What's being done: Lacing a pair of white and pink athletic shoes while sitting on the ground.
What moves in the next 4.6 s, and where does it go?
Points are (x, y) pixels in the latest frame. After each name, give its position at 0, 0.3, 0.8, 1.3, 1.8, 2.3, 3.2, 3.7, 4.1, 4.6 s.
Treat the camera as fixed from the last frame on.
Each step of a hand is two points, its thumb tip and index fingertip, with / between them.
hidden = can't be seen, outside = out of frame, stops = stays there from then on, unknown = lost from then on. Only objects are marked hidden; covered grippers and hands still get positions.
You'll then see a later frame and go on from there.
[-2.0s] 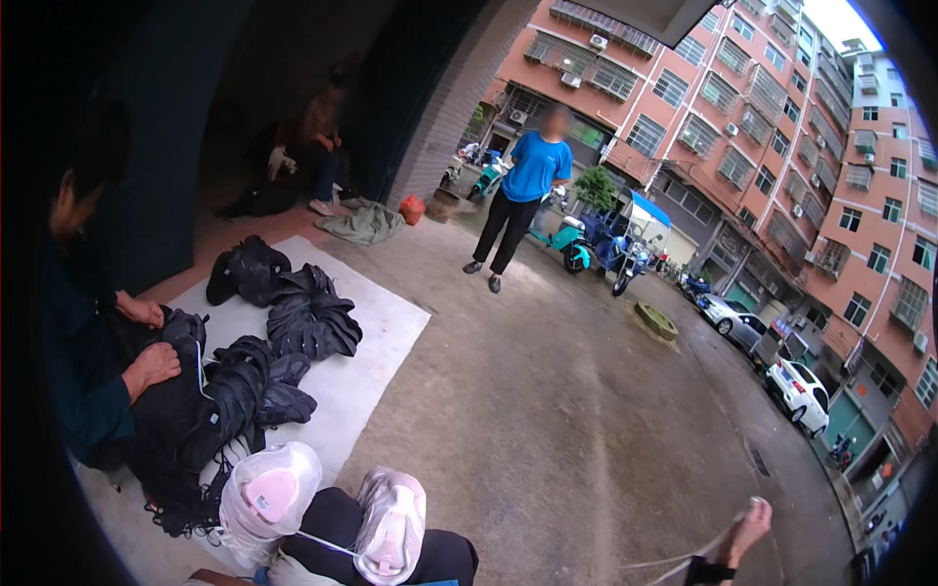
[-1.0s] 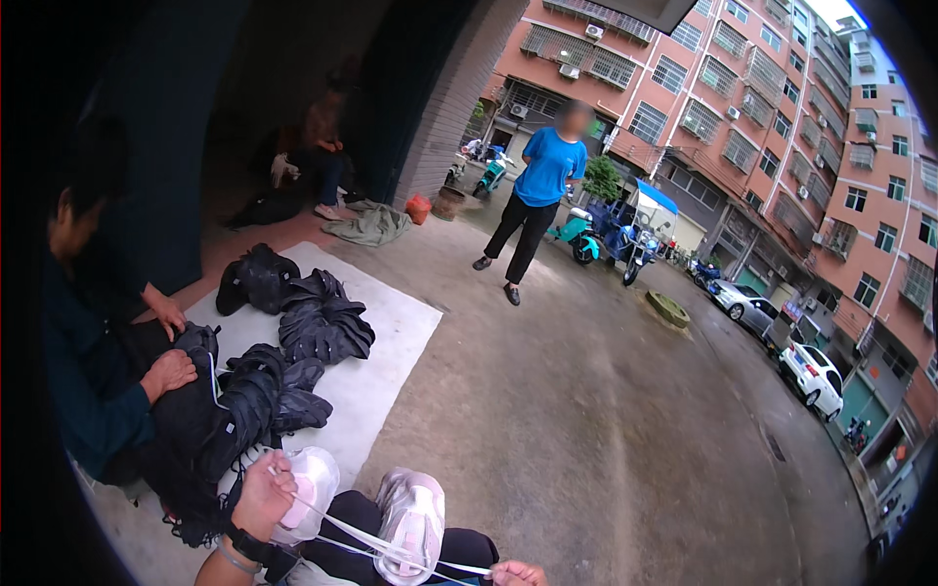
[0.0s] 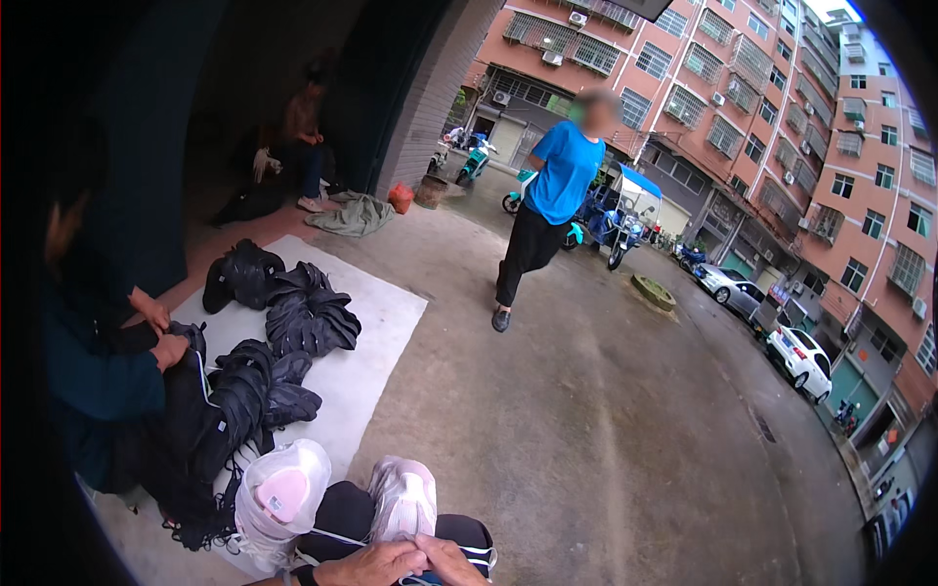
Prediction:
white flat shoelace: (416, 554) (406, 545) (406, 540) (410, 547) (437, 551) (401, 540) (408, 502) stops
left hand: (413, 556)/(418, 562) (402, 548)/(410, 558) (401, 546)/(410, 559) (403, 556)/(408, 571) (400, 557)/(407, 565) (288, 468)/(294, 453) (401, 507)/(401, 495) stops
right hand: (423, 541)/(409, 548) (417, 539)/(402, 543) (412, 537)/(400, 535) (441, 520)/(429, 520) (511, 514)/(498, 512) (518, 506)/(513, 503) (427, 506)/(424, 501) (424, 506)/(423, 500) stops

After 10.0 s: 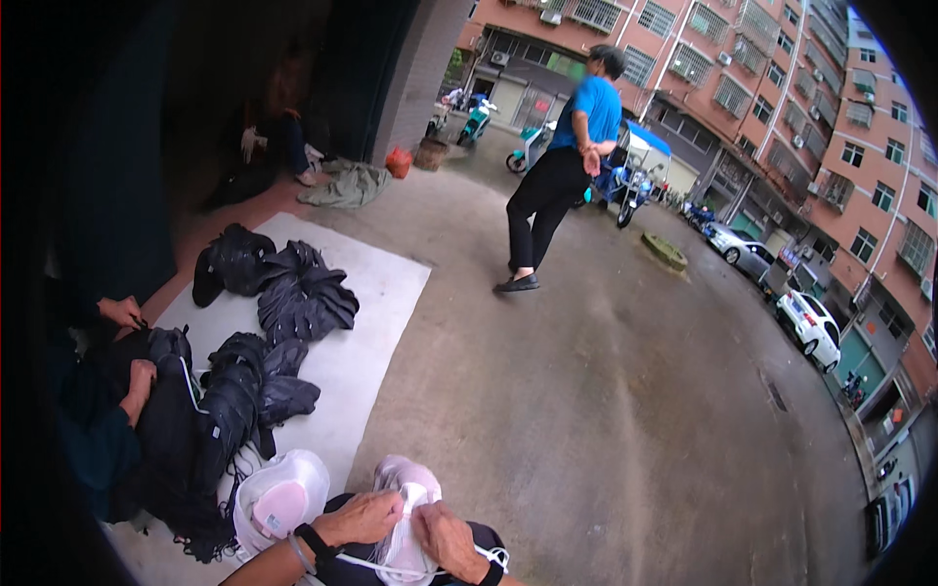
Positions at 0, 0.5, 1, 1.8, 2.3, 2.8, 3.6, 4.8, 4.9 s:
white flat shoelace: hidden hidden (372, 534) (398, 533) (289, 508) (232, 523) (405, 549) (406, 512) (407, 512)
left hand: (397, 514)/(395, 510) (388, 513)/(389, 515) (373, 492)/(383, 499) (396, 540)/(397, 548) (127, 487)/(127, 449) unknown
right hand: (415, 520)/(418, 513) (407, 522)/(401, 514) (381, 566)/(364, 557) (400, 527)/(402, 530) (455, 534)/(453, 537) (446, 541)/(447, 540) (425, 549)/(411, 532) (428, 522)/(431, 515) (428, 523)/(431, 516)

